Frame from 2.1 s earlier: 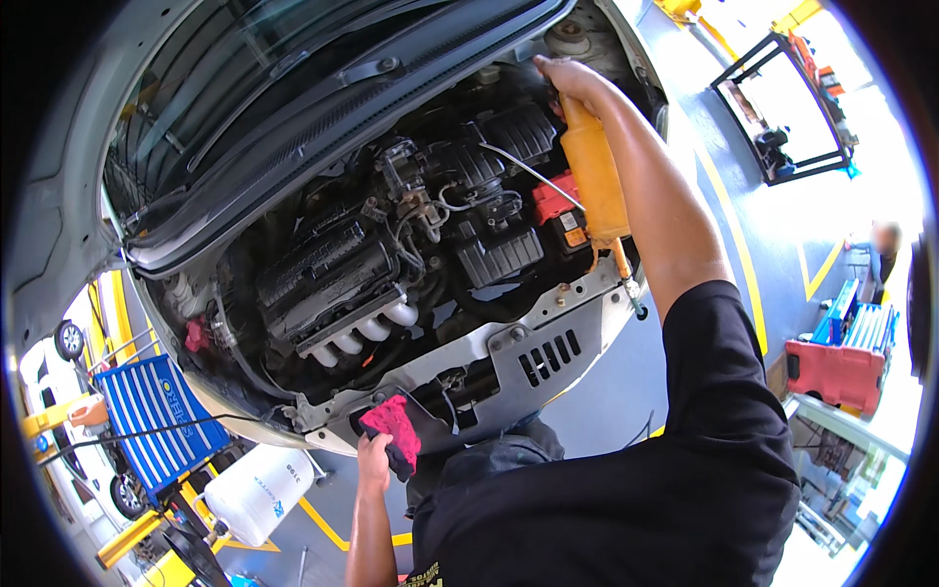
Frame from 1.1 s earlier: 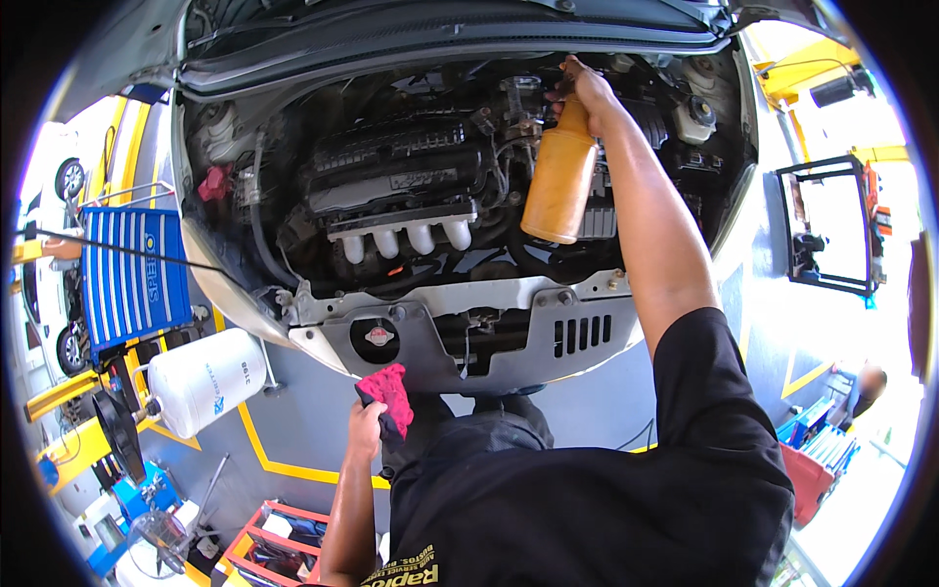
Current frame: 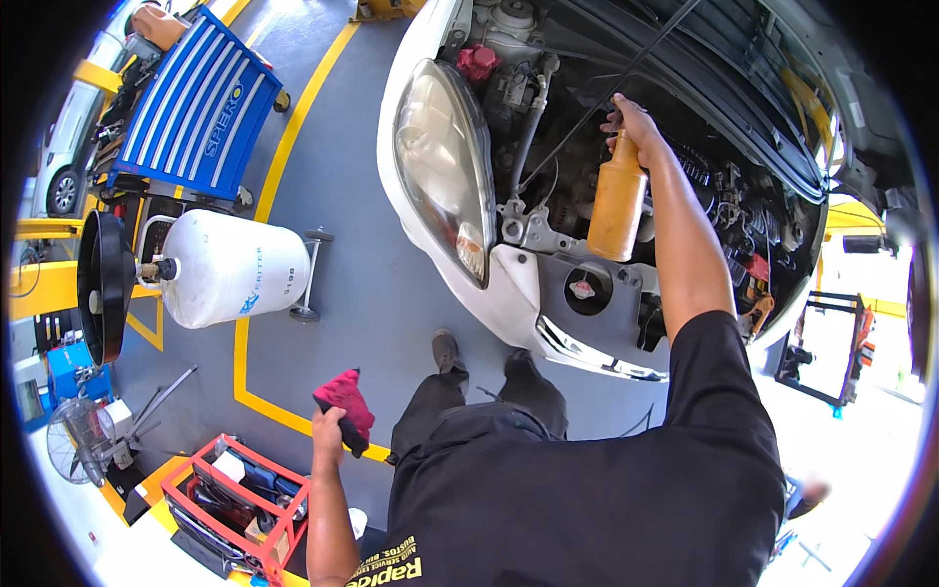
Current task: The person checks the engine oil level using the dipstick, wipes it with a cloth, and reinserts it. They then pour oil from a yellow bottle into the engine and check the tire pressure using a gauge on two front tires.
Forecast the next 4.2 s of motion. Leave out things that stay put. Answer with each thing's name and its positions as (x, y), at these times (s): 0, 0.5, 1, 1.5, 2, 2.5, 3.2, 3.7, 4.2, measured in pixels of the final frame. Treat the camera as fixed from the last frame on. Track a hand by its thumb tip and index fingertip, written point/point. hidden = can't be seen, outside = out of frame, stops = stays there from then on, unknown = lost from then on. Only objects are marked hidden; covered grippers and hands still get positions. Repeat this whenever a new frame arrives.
yellow spray bottle: (618, 200) (602, 269) (647, 290) (633, 316) (602, 343) (612, 317) (465, 180) outside outside
pink and black cloth: (345, 406) (367, 388) (373, 388) (345, 345) (261, 254) (299, 209) (287, 154) (216, 155) (230, 192)
left hand: (343, 409)/(343, 400) (360, 390)/(362, 382) (366, 389)/(369, 378) (337, 344)/(343, 333) (253, 248)/(259, 241) (291, 200)/(296, 195) (286, 148)/(290, 149) (212, 152)/(216, 152) (224, 186)/(226, 188)
right hand: (615, 96)/(612, 116) (604, 165)/(604, 179) (674, 192)/(662, 205) (678, 224)/(665, 241) (687, 277)/(669, 290) (693, 260)/(684, 261) (599, 89)/(550, 99) outside unknown

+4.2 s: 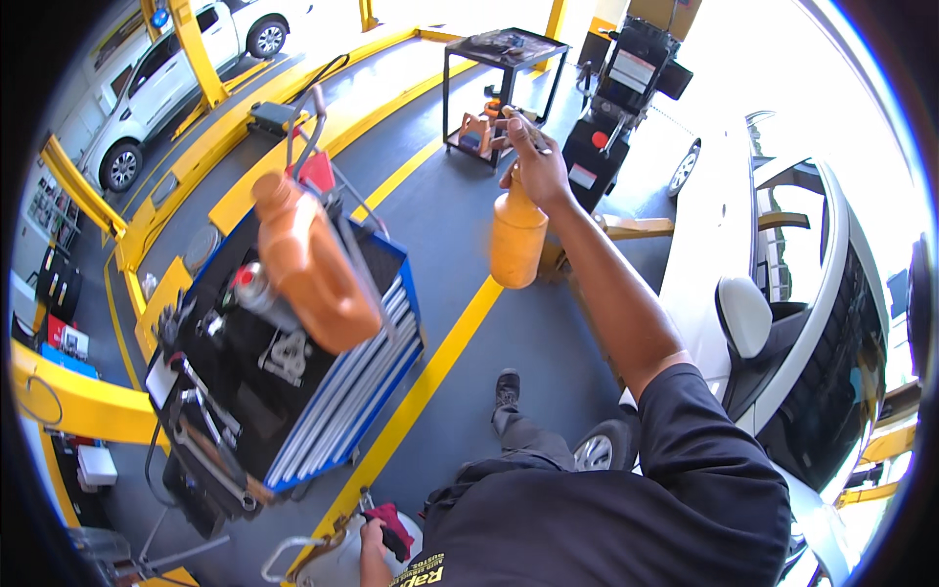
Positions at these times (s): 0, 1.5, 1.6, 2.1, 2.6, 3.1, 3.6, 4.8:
yellow spray bottle: (518, 229) (499, 58) (502, 58) hidden hidden hidden hidden hidden
pink and black cloth: (392, 530) (445, 251) (465, 254) (476, 258) (552, 329) (599, 480) outside (718, 541)
left hand: (382, 519)/(382, 516) (425, 241)/(432, 249) (449, 249)/(458, 257) (478, 256)/(480, 266) (553, 334)/(552, 336) (606, 486)/(600, 488) outside (720, 550)/(715, 534)
right hand: (513, 116)/(503, 117) (506, 32)/(512, 35) (499, 38)/(505, 40) (400, 148)/(404, 150) (416, 240)/(418, 232) (427, 386)/(427, 381) outside outside

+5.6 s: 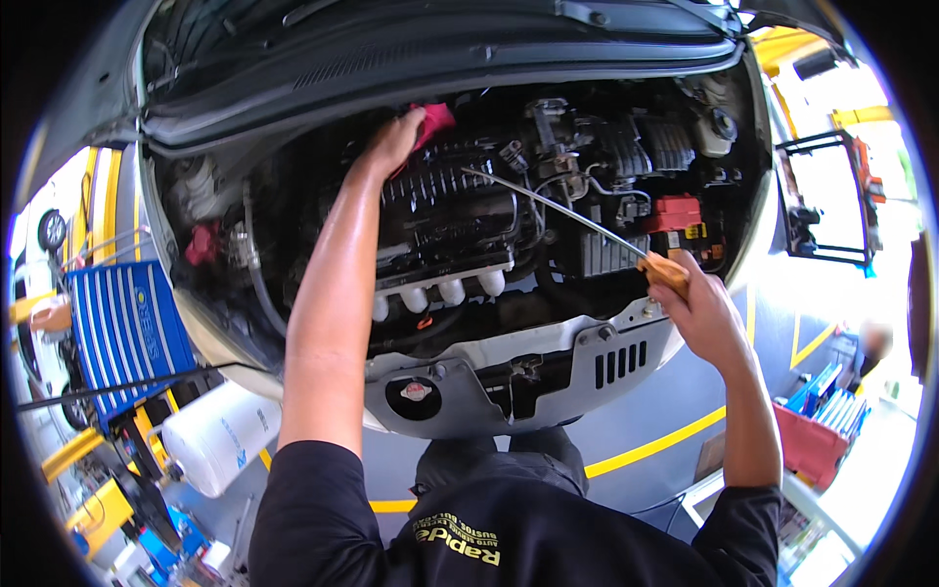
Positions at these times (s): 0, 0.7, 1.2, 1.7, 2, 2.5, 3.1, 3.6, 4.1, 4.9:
pink and black cloth: (427, 126) (381, 166) (339, 173) (375, 215) (395, 248) (475, 247) (314, 226) (282, 204) (318, 214) (323, 186)
orange air blow gun with long nozzle: (663, 271) (709, 287) (676, 276) (652, 248) (683, 282) (690, 315) (676, 287) (517, 247) (451, 250) (400, 207)
left hand: (443, 108)/(441, 123) (428, 181)/(417, 156) (378, 182)/(348, 158) (396, 211)/(363, 184) (446, 243)/(406, 221) (489, 271)/(464, 235) (342, 243)/(310, 229) (253, 204)/(263, 200) (314, 226)/(315, 212) (329, 201)/(329, 205)
right hand: (660, 285)/(674, 273) (690, 303)/(702, 295) (675, 287)/(684, 273) (646, 272)/(662, 260) (683, 299)/(690, 282) (685, 326)/(697, 313) (664, 303)/(682, 293) (527, 276)/(557, 256) (441, 288)/(470, 264) (389, 250)/(408, 226)

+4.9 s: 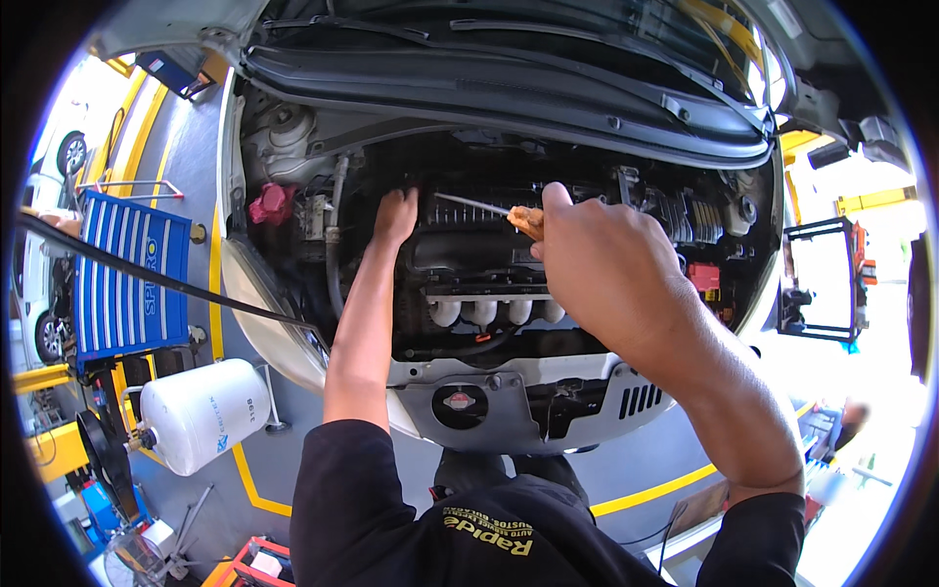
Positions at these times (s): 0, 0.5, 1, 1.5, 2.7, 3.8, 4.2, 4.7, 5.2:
pink and black cloth: (406, 188) (398, 194) (564, 203) (594, 159) (700, 231) (652, 241) (712, 223) (669, 227) (657, 190)
orange air blow gun with long nozzle: (528, 222) (578, 253) (742, 334) (741, 310) (785, 340) (762, 334) (770, 348) (775, 348) (785, 261)
left hand: (410, 204)/(406, 208) (407, 196)/(404, 199) (572, 235)/(569, 205) (596, 178)/(579, 171) (714, 254)/(710, 232) (668, 236)/(647, 239) (714, 252)/(708, 235) (668, 242)/(673, 225) (674, 210)/(668, 182)
right hand: (555, 249)/(573, 235) (591, 274)/(614, 265) (735, 348)/(745, 341) (743, 324)/(747, 320) (783, 345)/(784, 348) (765, 345)/(763, 345) (769, 354)/(769, 356) (773, 353)/(773, 355) (780, 274)/(781, 273)

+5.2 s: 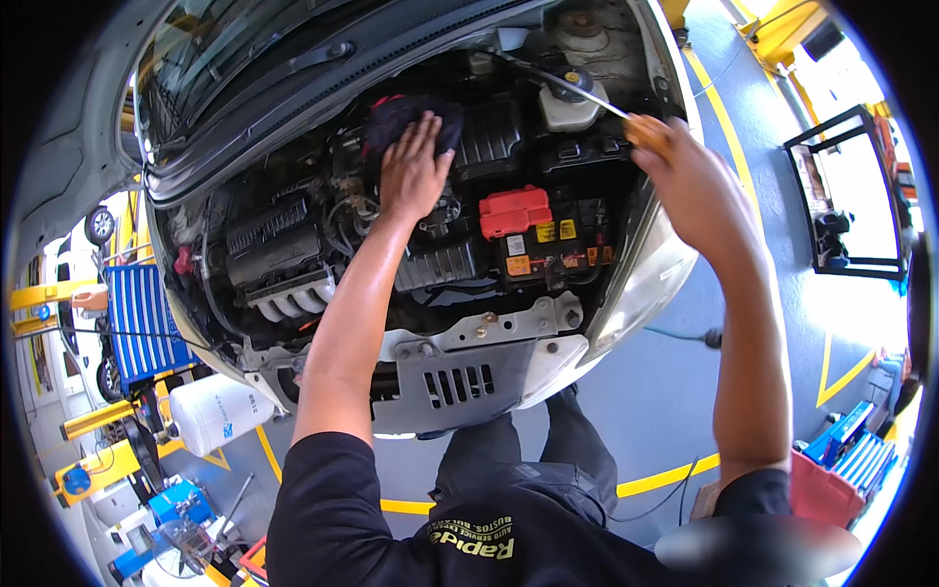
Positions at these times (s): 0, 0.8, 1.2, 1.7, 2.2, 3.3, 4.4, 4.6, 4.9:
pink and black cloth: (411, 129) (415, 147) (333, 214) (340, 242) (422, 267) (355, 245) (423, 283) (433, 286) (479, 239)
orange air blow gun with long nozzle: (647, 134) (515, 67) (456, 92) (478, 82) (663, 261) (609, 304) (613, 341) (623, 331) (701, 356)
left hand: (450, 139)/(436, 111) (431, 165)/(425, 150) (302, 220)/(318, 207) (302, 255)/(316, 231) (468, 278)/(445, 249) (369, 261)/(364, 253) (415, 273)/(411, 256) (420, 274)/(419, 263) (500, 293)/(493, 243)
right hand: (633, 159)/(656, 160) (514, 86)/(546, 74) (458, 126)/(487, 108) (482, 110)/(513, 98) (668, 283)/(688, 272) (615, 325)/(639, 315) (624, 353)/(643, 346) (635, 355)/(651, 347) (697, 378)/(714, 374)

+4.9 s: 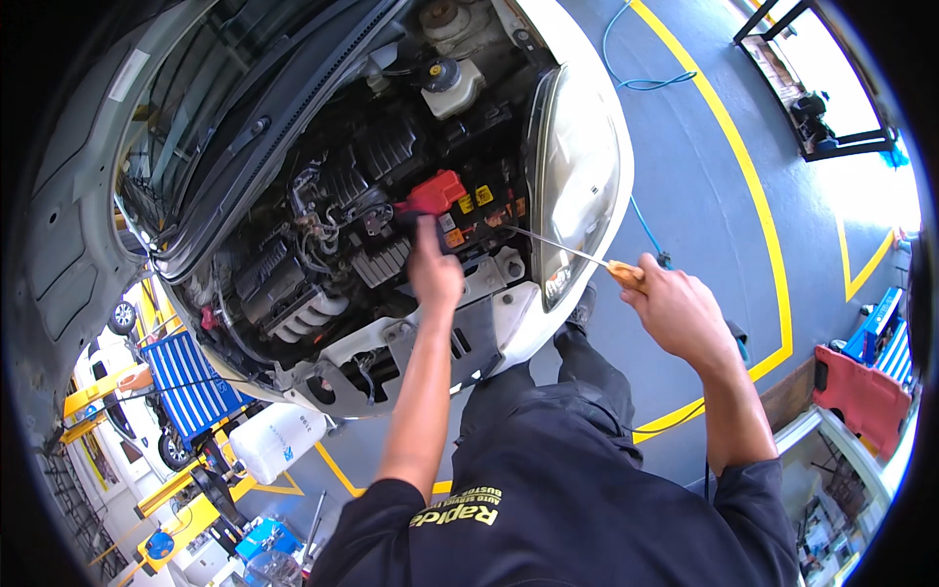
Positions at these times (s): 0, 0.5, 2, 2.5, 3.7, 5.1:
pink and black cloth: (417, 227) (465, 238) (466, 123) (468, 130) (404, 91) (454, 101)
orange air blow gun with long nozzle: (625, 273) (626, 262) (639, 210) (635, 218) (625, 90) (642, 120)
left hand: (449, 265)/(428, 227) (468, 243)/(455, 205) (462, 152)/(468, 119) (468, 146)/(455, 117) (423, 97)/(412, 102) (455, 119)/(457, 104)
right hand: (625, 294)/(647, 287) (635, 277)/(655, 272) (649, 230)/(669, 230) (647, 238)/(662, 239) (633, 119)/(642, 126) (650, 138)/(664, 145)

